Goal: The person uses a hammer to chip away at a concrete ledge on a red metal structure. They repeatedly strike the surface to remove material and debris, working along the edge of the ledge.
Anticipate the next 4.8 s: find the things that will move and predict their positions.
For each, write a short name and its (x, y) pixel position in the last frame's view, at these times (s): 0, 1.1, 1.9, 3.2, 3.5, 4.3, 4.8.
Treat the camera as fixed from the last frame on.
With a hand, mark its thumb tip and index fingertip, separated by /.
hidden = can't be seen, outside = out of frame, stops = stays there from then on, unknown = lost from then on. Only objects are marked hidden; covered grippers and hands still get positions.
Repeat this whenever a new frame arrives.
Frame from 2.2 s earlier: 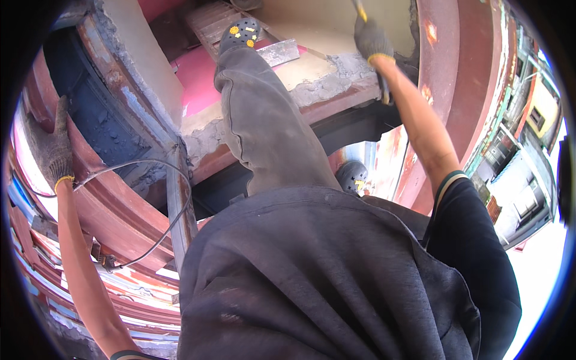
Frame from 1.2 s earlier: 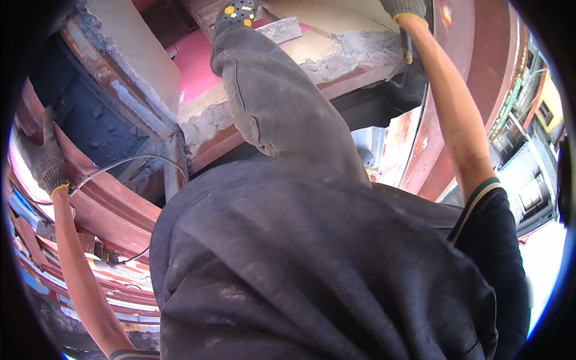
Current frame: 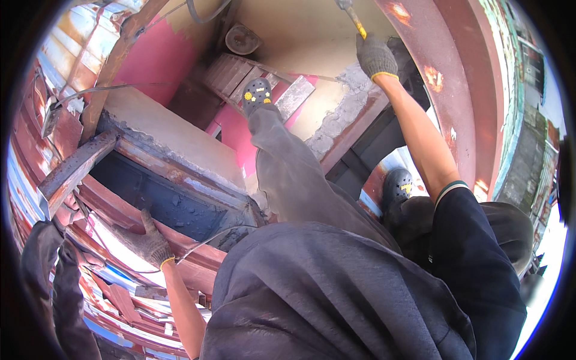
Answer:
hammer with yellow and black handle: (363, 34) hidden (339, 22) (346, 7) (387, 71) (333, 23) (366, 59)
left hand: (143, 209)/(109, 222) (146, 198)/(110, 209) (147, 206)/(110, 216) (148, 202)/(109, 215) (146, 200)/(111, 215) stops
right hand: (363, 49)/(367, 53) outside (312, 12)/(325, 11) (340, 13)/(354, 14) (379, 74)/(383, 71) (332, 29)/(342, 27) (366, 65)/(373, 61)

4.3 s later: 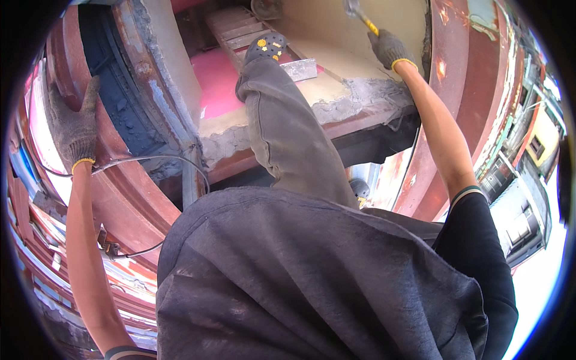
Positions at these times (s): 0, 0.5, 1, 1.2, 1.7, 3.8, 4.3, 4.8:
hammer with yellow and black handle: (376, 32) (374, 76) (380, 103) (376, 41) (377, 73) (392, 57) (375, 79) (379, 105)
left hand: (98, 78)/(52, 79) (99, 73)/(52, 74) (98, 73)/(48, 70) (97, 73)/(52, 68) (95, 79)/(47, 77) (99, 72)/(56, 68) (92, 80)/(49, 77) (100, 72)/(54, 68)
right hand: (373, 36)/(380, 41) (373, 80)/(378, 82) (374, 101)/(377, 98) (368, 42)/(375, 52) (374, 81)/(379, 86) (375, 49)/(381, 56) (369, 83)/(378, 91) (374, 97)/(376, 102)

